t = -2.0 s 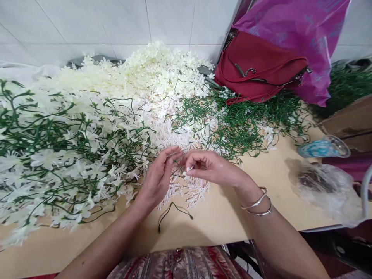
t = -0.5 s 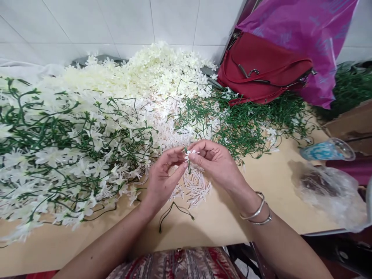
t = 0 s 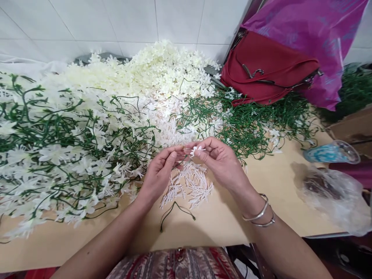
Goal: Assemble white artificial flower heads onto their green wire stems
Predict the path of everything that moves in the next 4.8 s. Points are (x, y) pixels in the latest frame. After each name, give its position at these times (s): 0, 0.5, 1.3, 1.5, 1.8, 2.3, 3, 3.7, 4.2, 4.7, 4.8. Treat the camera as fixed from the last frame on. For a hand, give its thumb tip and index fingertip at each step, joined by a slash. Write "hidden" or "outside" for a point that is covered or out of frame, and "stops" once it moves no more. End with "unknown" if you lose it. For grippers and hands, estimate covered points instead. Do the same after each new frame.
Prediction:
green forked wire stem: (183, 157) (186, 156) (186, 162) (185, 162) (181, 163) (183, 158) (182, 162) (184, 157) (184, 159) (178, 155) (175, 158)
white flower head: (196, 150) (200, 150) (192, 156) (191, 156) (186, 159) (188, 157) (186, 160) (187, 155) (187, 156) (180, 150) (181, 151)
left hand: (180, 152)/(186, 148) (187, 161)/(184, 147) (189, 160)/(187, 160) (188, 160)/(186, 161) (183, 159)/(183, 162) (183, 160)/(184, 158) (182, 160)/(183, 163) (182, 158)/(183, 158) (182, 158)/(184, 161) (179, 152)/(174, 146) (178, 153)/(174, 147)
right hand: (191, 152)/(196, 152) (197, 149)/(201, 151) (189, 158)/(192, 159) (187, 158)/(190, 159) (184, 160)/(186, 160) (185, 158)/(189, 157) (182, 159)/(187, 160) (185, 155)/(186, 151) (183, 157)/(186, 157) (215, 133)/(215, 135) (207, 139)/(206, 142)

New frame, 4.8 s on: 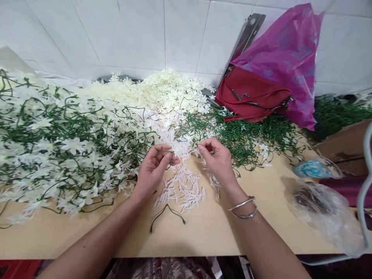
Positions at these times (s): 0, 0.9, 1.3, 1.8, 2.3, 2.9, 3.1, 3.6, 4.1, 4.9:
green forked wire stem: (170, 158) (185, 195) (188, 187) (187, 183) (175, 175) (185, 193) (182, 189) (180, 188) (177, 187) (177, 187)
white flower head: (176, 153) (192, 195) (195, 184) (193, 178) (183, 167) (192, 189) (191, 181) (191, 181) (195, 185) (195, 185)
small white plastic stamen: hidden hidden hidden (189, 150) (192, 148) (191, 149) (190, 150) (199, 146) (217, 137) (214, 140)
bunch of white plastic stamens: (184, 189) (183, 157) (179, 151) stops
left hand: (173, 153)/(171, 149) (186, 191)/(188, 196) (184, 180)/(189, 181) (183, 175)/(188, 174) (177, 165)/(178, 165) (186, 186)/(190, 186) (183, 180)/(186, 178) (182, 178)/(187, 177) (182, 166)/(189, 164) (195, 138)/(194, 137)
right hand: (200, 146)/(199, 148) (187, 169)/(181, 163) (193, 151)/(190, 152) (194, 150)/(190, 149) (195, 148)/(193, 150) (195, 150)/(191, 151) (195, 151)/(191, 153) (202, 148)/(200, 150) (220, 140)/(217, 142) (216, 142)/(214, 145)

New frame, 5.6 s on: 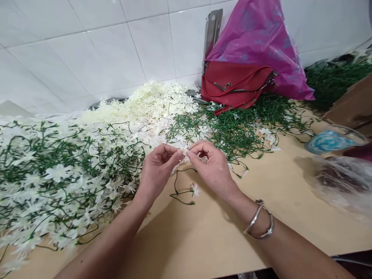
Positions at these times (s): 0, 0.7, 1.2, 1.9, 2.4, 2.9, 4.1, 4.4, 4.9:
green forked wire stem: (177, 197) (177, 197) (177, 197) (177, 197) (177, 197) hidden (174, 180) (172, 181) (170, 186)
white flower head: (195, 190) (195, 190) (195, 190) (195, 190) (195, 190) (195, 190) (183, 191) (180, 187) (179, 181)
white flower head: (182, 150) (186, 154) (183, 153) (185, 155) (193, 147) (196, 148) (181, 165) (179, 167) (177, 169)
left hand: (186, 152)/(180, 155) (184, 157)/(185, 159) (180, 158)/(181, 159) (182, 160)/(185, 160) unknown
right hand: (189, 152)/(191, 157) (186, 156)/(189, 160) (183, 155)/(187, 161) (184, 155)/(187, 153) (192, 145)/(196, 150) (193, 145)/(200, 149) (176, 163)/(182, 163) (174, 166)/(180, 167) (172, 168)/(176, 170)

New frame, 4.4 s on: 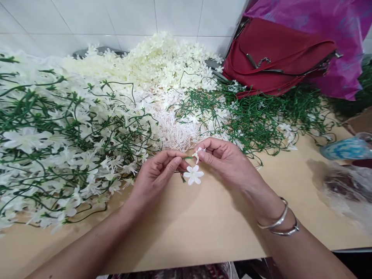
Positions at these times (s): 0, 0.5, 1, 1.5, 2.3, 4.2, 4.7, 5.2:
green forked wire stem: (183, 167) (179, 172) (178, 175) (178, 176) (179, 177) hidden hidden hidden
green forked wire stem: (192, 159) (192, 159) (192, 159) (192, 159) (192, 159) (192, 159) (196, 164) (193, 166)
white flower head: (198, 153) (193, 155) (192, 157) (189, 158) (189, 158) hidden hidden hidden
left hand: (183, 157)/(187, 157) (186, 159)/(187, 159) (187, 159)/(187, 162) (183, 160)/(184, 165) (183, 163)/(185, 169) (165, 146)/(172, 122) (191, 164)/(195, 166) (192, 166)/(197, 167)
right hand: (195, 152)/(196, 153) (191, 154)/(191, 156) (188, 156)/(190, 158) (183, 160)/(187, 162) (185, 157)/(189, 161) (215, 132)/(214, 134) (219, 134)/(210, 129) (217, 132)/(213, 135)

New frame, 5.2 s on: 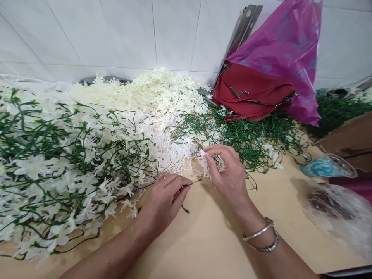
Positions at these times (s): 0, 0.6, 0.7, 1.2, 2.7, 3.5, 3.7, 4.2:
green forked wire stem: (187, 187) (182, 187) (182, 187) (182, 187) (182, 187) (170, 193) (170, 194) (171, 198)
white flower head: hidden hidden hidden (189, 140) (217, 154) (191, 173) (190, 175) (189, 179)
left hand: (186, 187)/(191, 187) (185, 163)/(190, 156) (189, 154)/(192, 148) (191, 140)/(193, 141) (195, 185)/(201, 178) (176, 175)/(180, 175) (178, 176)/(182, 176) (179, 178)/(183, 178)
right hand: (208, 154)/(205, 157) (212, 155)/(206, 153) (211, 155)/(206, 155) (213, 152)/(207, 152) (220, 150)/(221, 152) (189, 169)/(191, 174) (188, 170)/(191, 175) (187, 173)/(190, 178)

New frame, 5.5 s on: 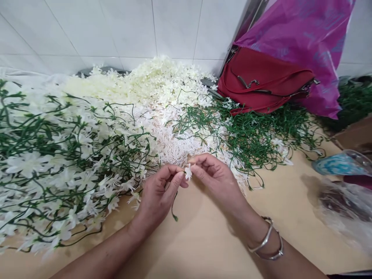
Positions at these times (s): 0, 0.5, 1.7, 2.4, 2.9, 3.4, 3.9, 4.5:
green forked wire stem: (174, 194) (179, 199) (180, 195) stops
white flower head: (188, 172) (199, 184) (202, 186) stops
white flower head: hidden hidden hidden (191, 129) (196, 143) (196, 144) (196, 147) (195, 151)
small white plastic stamen: hidden hidden (215, 145) (215, 145) (209, 148) (212, 147) (217, 149) (206, 154)
left hand: (182, 173)/(183, 177) (189, 184)/(197, 179) (190, 183)/(195, 177) (192, 128)/(191, 131) (199, 146)/(190, 141) (194, 149)/(196, 148) (200, 166)/(202, 164) (197, 150)/(192, 153)
right hand: (191, 165)/(191, 164) (197, 161)/(195, 161) (219, 147)/(220, 146) (220, 147)/(218, 152) (213, 149)/(213, 149) (215, 147)/(217, 150) (219, 147)/(220, 149) (210, 153)/(211, 156)

